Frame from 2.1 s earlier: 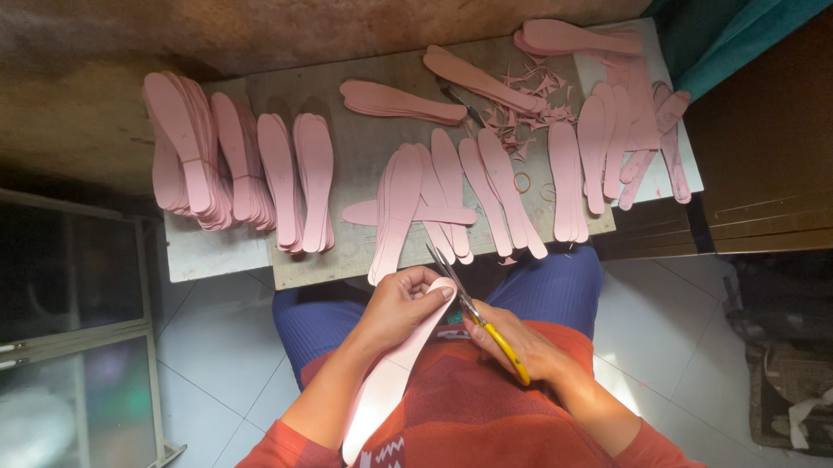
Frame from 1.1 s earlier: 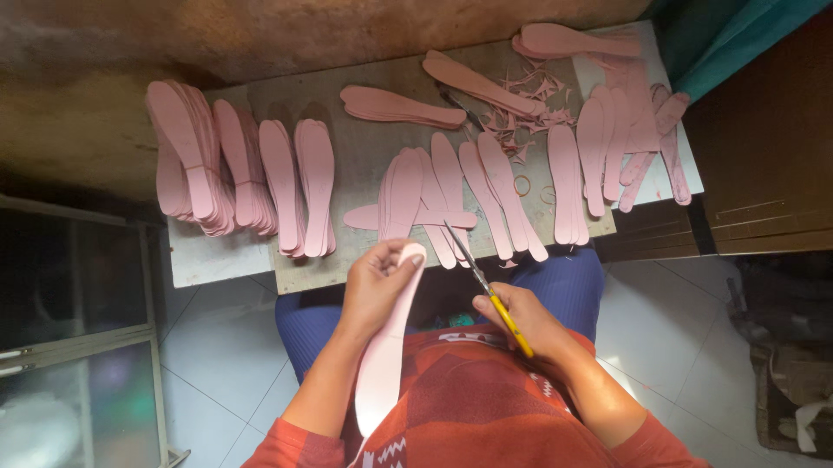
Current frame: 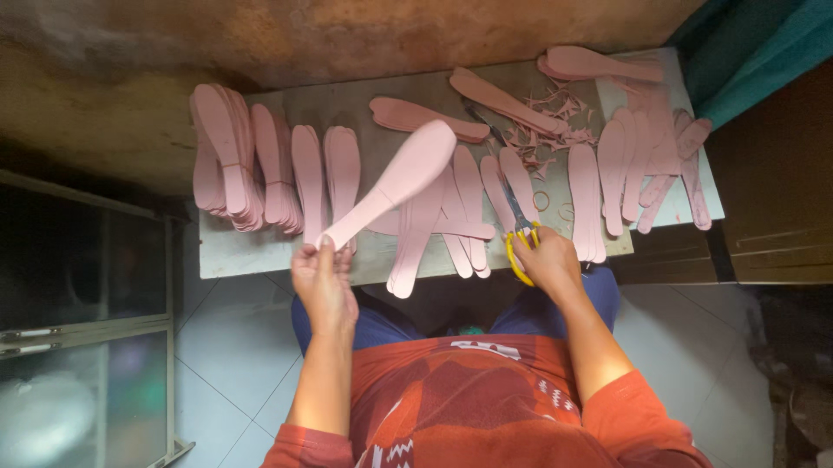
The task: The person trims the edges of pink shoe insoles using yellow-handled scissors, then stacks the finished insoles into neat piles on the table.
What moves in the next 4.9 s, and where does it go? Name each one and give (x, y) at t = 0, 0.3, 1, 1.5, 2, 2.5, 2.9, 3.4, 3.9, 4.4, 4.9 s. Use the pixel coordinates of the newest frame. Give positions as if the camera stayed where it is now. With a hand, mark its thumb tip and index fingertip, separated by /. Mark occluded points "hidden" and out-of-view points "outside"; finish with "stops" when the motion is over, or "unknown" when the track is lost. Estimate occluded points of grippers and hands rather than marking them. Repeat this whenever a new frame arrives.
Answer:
yellow-handled scissors: (521, 227) (499, 267) (485, 305) (481, 305) (477, 313) (540, 200) stops
single pink insole: (391, 189) (360, 211) (374, 271) (374, 279) (369, 283) (440, 245) (462, 242) (461, 251) (450, 258) (425, 271) hidden
stack of pink insoles: (416, 231) (416, 231) (416, 231) (416, 231) (416, 231) (416, 231) (416, 231) (424, 227) (433, 223) (441, 279) (514, 292)
left hand: (325, 237)/(315, 239) (410, 253)/(408, 246) (454, 264)/(454, 259) (449, 267)/(448, 259) (443, 272)/(441, 265) (438, 309)/(438, 295) (455, 304)/(457, 290) (418, 247)/(390, 228) (421, 248)/(402, 235) (417, 285)/(432, 283) (467, 322)/(464, 285)
right hand: (511, 237)/(533, 243) (494, 268)/(483, 280) (477, 307)/(465, 321) (473, 305)/(468, 327) (466, 312)/(470, 337) (527, 209)/(553, 204) (499, 248)/(503, 243) (464, 279)/(462, 272) (454, 285)/(448, 281) (436, 302)/(440, 284) (492, 265)/(550, 230)

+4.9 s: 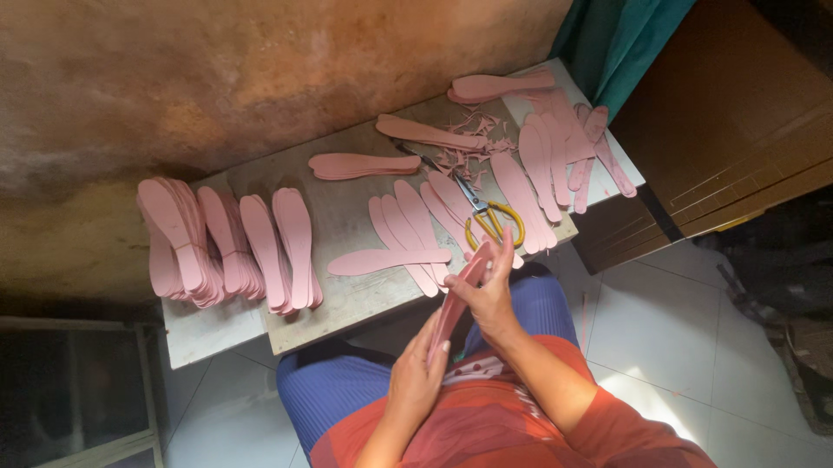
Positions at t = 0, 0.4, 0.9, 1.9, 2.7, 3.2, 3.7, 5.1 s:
stack of pink insoles: (458, 299) (447, 316) (467, 343) (447, 335) (376, 281) (358, 270) stops
single pink insole: (389, 259) (389, 259) (389, 259) (368, 258) (433, 228) (410, 237) hidden hidden
small stack of pink insoles: (410, 235) (410, 235) (410, 235) (410, 235) (410, 235) (405, 244) (407, 243) (463, 322)
left hand: (444, 343)/(432, 307) (455, 346)/(448, 323) (462, 375)/(448, 367) (452, 362)/(450, 362) (390, 297)/(379, 292) (374, 280)/(338, 273) (432, 278)/(408, 273) (466, 357)/(458, 343)
right hand: (452, 281)/(497, 234) (428, 306)/(445, 258) (462, 293)/(484, 313) (470, 269)/(454, 262) (458, 267)/(467, 262) (432, 283)/(451, 260) (434, 293)/(444, 276) (455, 289)/(467, 283)

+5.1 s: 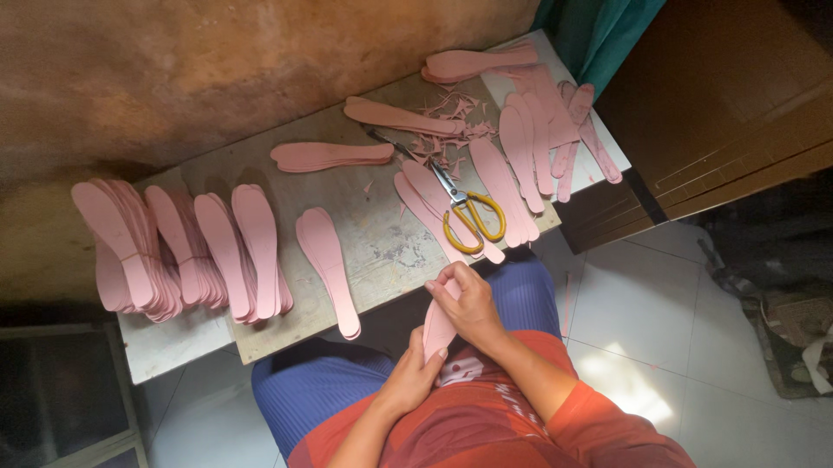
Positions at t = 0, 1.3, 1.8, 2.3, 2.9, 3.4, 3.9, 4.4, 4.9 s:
yellow-handled scissors: (461, 202) (435, 242) (458, 229) (419, 251) (406, 224) stops
small stack of pink insoles: (440, 319) (372, 255) (359, 222) (343, 224) (350, 233) stops
thick stack of pink insoles: (479, 64) (479, 64) (479, 64) (479, 64) (479, 64) (479, 64) (479, 64) (472, 72) (472, 88)
left hand: (443, 349)/(435, 335) (394, 289)/(359, 267) (381, 249)/(338, 229) (373, 252)/(327, 235) (385, 253)/(341, 236) (380, 254)/(340, 238) (381, 260)/(343, 242) (380, 267)/(340, 249) (381, 268)/(340, 249)
right hand: (430, 282)/(442, 276) (445, 266)/(447, 260) (440, 258)/(474, 230) (409, 271)/(437, 258) (516, 198)/(531, 189) (514, 210)/(528, 196) (520, 169)/(544, 150) (486, 79)/(490, 43) (493, 77)/(490, 73)

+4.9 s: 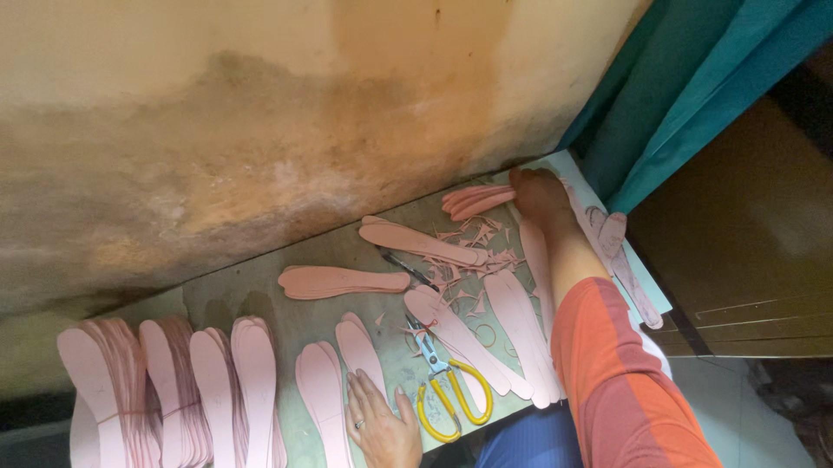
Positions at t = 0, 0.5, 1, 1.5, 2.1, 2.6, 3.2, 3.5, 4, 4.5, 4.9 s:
thick stack of pink insoles: (497, 196) (511, 289) (494, 404) (470, 445) (457, 453) (458, 458) (453, 456) (449, 461) (447, 464) (450, 457) (466, 455)
left hand: (400, 388)/(356, 369) (400, 373)/(364, 354) (420, 372)/(381, 348) (462, 428)/(471, 409) (438, 435)/(447, 417) (458, 449)/(460, 426) (444, 443)/(442, 421) (446, 446)/(446, 422) (451, 452)/(447, 427) (451, 447)/(450, 426) (462, 452)/(463, 441)
right hand: (518, 184)/(515, 179) (538, 287)/(534, 268) (491, 419)/(484, 394) (470, 455)/(471, 424) (476, 460)/(473, 426) (475, 467)/(474, 429) (478, 459)/(477, 430) (474, 464)/(472, 433) outside/(472, 438) (476, 465)/(477, 444) (480, 452)/(488, 437)

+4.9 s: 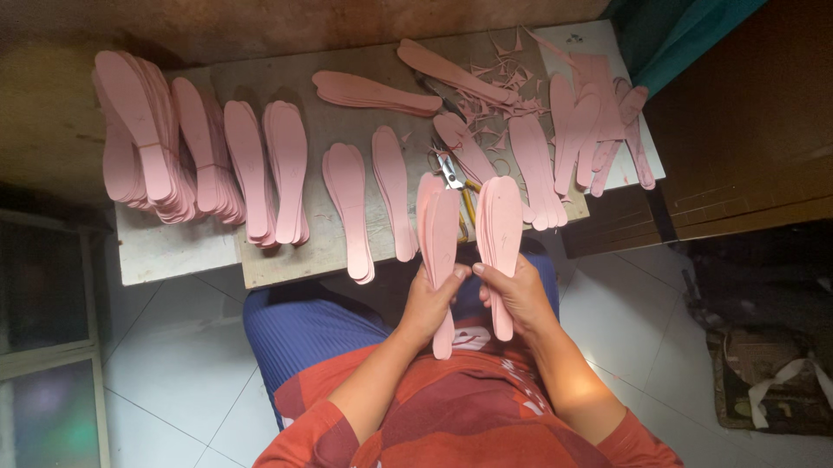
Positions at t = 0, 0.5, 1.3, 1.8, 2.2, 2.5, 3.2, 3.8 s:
thick stack of pink insoles: (471, 257) (454, 261) (447, 263) (451, 260) (460, 264) (459, 262) (474, 269) (493, 268)
left hand: (461, 271)/(460, 267) (460, 270)/(459, 268) (445, 274)/(447, 268) (407, 258)/(435, 251) (446, 272)/(454, 277) (450, 276)/(451, 268) (458, 293)/(466, 276) (460, 301)/(466, 267)
right hand: (478, 269)/(485, 263) (461, 290)/(465, 260) (469, 279)/(467, 259) (464, 285)/(462, 252) (457, 271)/(462, 264) (465, 270)/(470, 252) (463, 273)/(463, 254) (475, 274)/(468, 256)

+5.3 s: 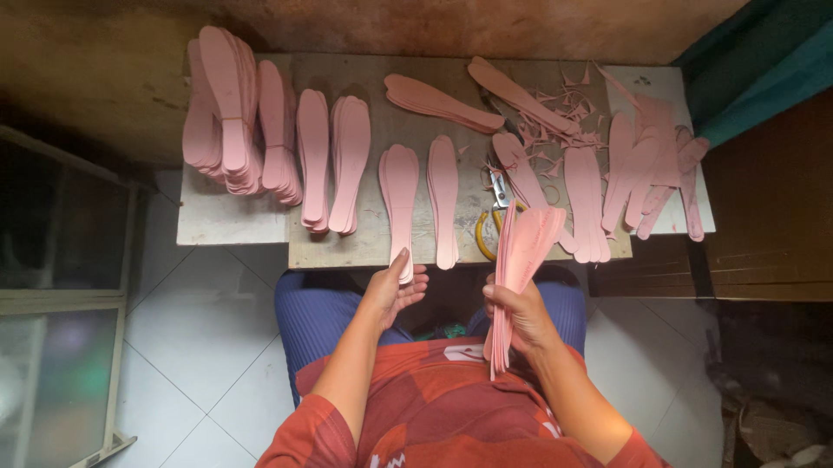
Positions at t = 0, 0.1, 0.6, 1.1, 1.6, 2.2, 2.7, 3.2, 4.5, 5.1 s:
stack of pink insoles: (400, 212) (401, 215) (413, 223) (364, 240) (377, 244) (390, 240) (458, 242) (444, 269) (436, 269) (443, 269)
thick stack of pink insoles: (513, 279) (516, 275) (504, 296) (420, 202) (413, 190) stops
left hand: (404, 246)/(426, 268) (408, 250)/(425, 268) (409, 271)/(395, 286) (371, 306)/(361, 313) (382, 307)/(388, 317) (393, 301)/(397, 311) (451, 310)/(449, 311) (445, 299)/(453, 287) (428, 294)/(432, 286) (433, 295)/(431, 291)
right hand: (489, 289)/(493, 269) (493, 290)/(494, 254) (479, 343)/(480, 331) (392, 223)/(398, 208) (402, 213)/(440, 166) (402, 201)/(441, 175) (443, 259)/(443, 244) (452, 274)/(439, 272) (456, 271)/(447, 257) (454, 273)/(450, 254)

